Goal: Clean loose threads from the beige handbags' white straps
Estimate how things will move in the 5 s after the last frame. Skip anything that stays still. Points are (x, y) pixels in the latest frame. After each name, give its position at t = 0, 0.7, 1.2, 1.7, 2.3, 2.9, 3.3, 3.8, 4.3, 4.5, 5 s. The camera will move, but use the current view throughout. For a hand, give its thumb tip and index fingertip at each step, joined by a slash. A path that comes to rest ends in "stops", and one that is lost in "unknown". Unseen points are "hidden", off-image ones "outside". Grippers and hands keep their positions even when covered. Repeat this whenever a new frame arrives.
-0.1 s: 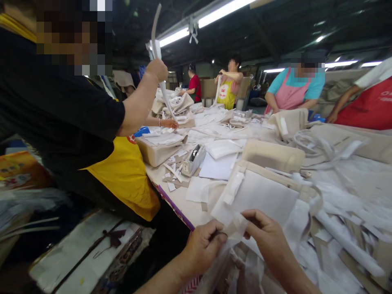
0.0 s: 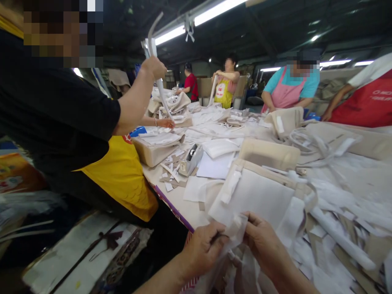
left hand: (225, 239)/(229, 238) (233, 225)/(225, 230) (227, 229)/(224, 234) (227, 232)/(225, 235) (232, 236)/(229, 239) (233, 237)/(232, 242) (233, 236)/(233, 247) (232, 231)/(233, 243) (228, 235)/(232, 239) (228, 238)/(233, 241) (226, 246)/(229, 246)
right hand: (235, 223)/(236, 223) (242, 230)/(230, 212) (229, 227)/(223, 228) (228, 225)/(219, 224) (231, 234)/(223, 218) (238, 234)/(224, 217) (232, 237)/(223, 218) (231, 230)/(223, 215) (227, 229)/(227, 227) (228, 225)/(230, 227) (229, 230)/(228, 229)

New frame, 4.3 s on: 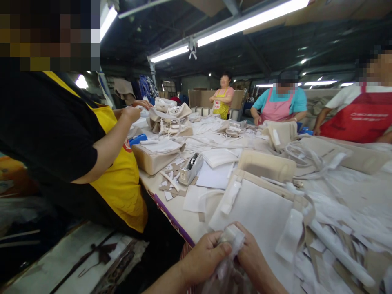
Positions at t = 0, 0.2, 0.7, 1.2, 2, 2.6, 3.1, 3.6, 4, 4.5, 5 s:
white-sleeved bag strap: (232, 239) (235, 240) (232, 243) (231, 244) (232, 234) (233, 228) (235, 217) (234, 215) (238, 217) stops
left hand: (230, 247)/(234, 252) (232, 250)/(236, 254) (230, 258)/(232, 259) (231, 262)/(233, 266) (233, 243)/(235, 253) (236, 234)/(241, 238) (237, 220)/(243, 226) (236, 216)/(240, 222) (241, 226)/(242, 224) (241, 227)/(242, 228) (245, 216)/(243, 222)
right hand: (229, 242)/(229, 239) (231, 237)/(232, 238) (231, 242)/(230, 241) (234, 245)/(229, 240) (237, 240)/(227, 220) (241, 229)/(233, 220) (240, 217)/(233, 208) (242, 217)/(234, 207) (241, 215)/(234, 221) (240, 219)/(235, 216) (239, 210)/(239, 220)

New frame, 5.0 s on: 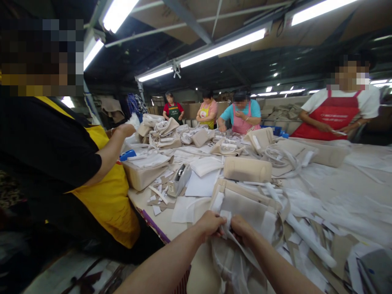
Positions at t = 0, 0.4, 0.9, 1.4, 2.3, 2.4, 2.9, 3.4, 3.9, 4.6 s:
left hand: (227, 218)/(227, 224) (229, 222)/(226, 227) (227, 220)/(228, 225) (228, 220)/(228, 225) (225, 218)/(229, 220) (225, 218)/(230, 218) (225, 216)/(229, 214) (226, 215)/(229, 217) (226, 218)/(228, 217) (227, 217)/(229, 212)
right hand: (224, 214)/(224, 224) (234, 222)/(232, 221) (229, 223)/(224, 226) (232, 218)/(231, 221) (226, 219)/(227, 223) (226, 221)/(226, 226) (223, 221)/(222, 229) (225, 225)/(227, 223) (227, 233)/(225, 230) (224, 202)/(223, 208)

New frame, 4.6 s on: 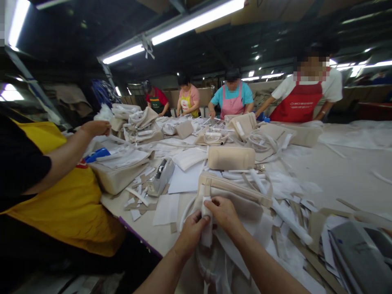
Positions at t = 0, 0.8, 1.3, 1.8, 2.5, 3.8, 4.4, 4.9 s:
left hand: (210, 216)/(213, 208) (209, 216)/(212, 211) (210, 217)/(207, 212) (210, 217)/(207, 211) (210, 216)/(210, 213) (207, 219)/(210, 219) (208, 221)/(202, 212) (206, 221)/(204, 215)
right hand: (206, 200)/(206, 205) (209, 210)/(208, 207) unknown

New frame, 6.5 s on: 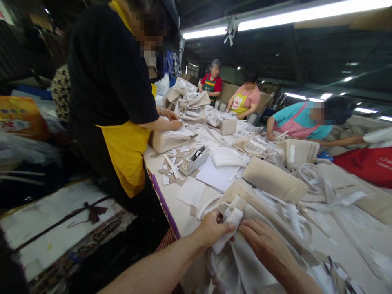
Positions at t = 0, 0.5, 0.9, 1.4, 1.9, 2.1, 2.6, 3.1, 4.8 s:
beige handbag with white wrapping: (254, 243) (249, 239) (246, 236) (246, 236) (246, 236) (248, 239) (245, 240) (243, 244) (248, 244)
white-sleeved bag strap: (230, 224) (228, 217) (226, 216) (226, 218) (226, 217) (226, 218) stops
left hand: (237, 226)/(233, 215) (235, 225)/(236, 214) (233, 220)/(234, 213) (232, 220)/(234, 214) (232, 217)/(228, 218) stops
right hand: (243, 235)/(237, 234) (234, 218)/(238, 226) (232, 212)/(232, 208) (230, 206)/(228, 210) (235, 217)/(231, 221) (243, 225)/(228, 219) (254, 218)/(245, 210) unknown

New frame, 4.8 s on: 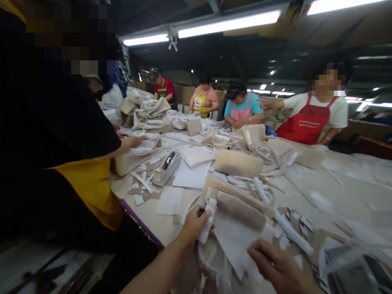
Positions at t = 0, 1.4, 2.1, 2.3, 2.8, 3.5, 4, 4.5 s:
beige handbag with white wrapping: (230, 229) (229, 229) (226, 231) (228, 232) (223, 239) (229, 248) stops
left hand: (212, 210)/(210, 212) (208, 211)/(209, 214) (208, 210)/(212, 213) (209, 209)/(211, 213) outside (211, 289)/outside outside outside
right hand: (251, 253)/(254, 268) (213, 214)/(217, 221) (215, 210)/(206, 203) (209, 208)/(204, 207) (238, 240)/(244, 249) (244, 271)/(235, 257) (234, 275)/(225, 254) (234, 277)/(223, 256)

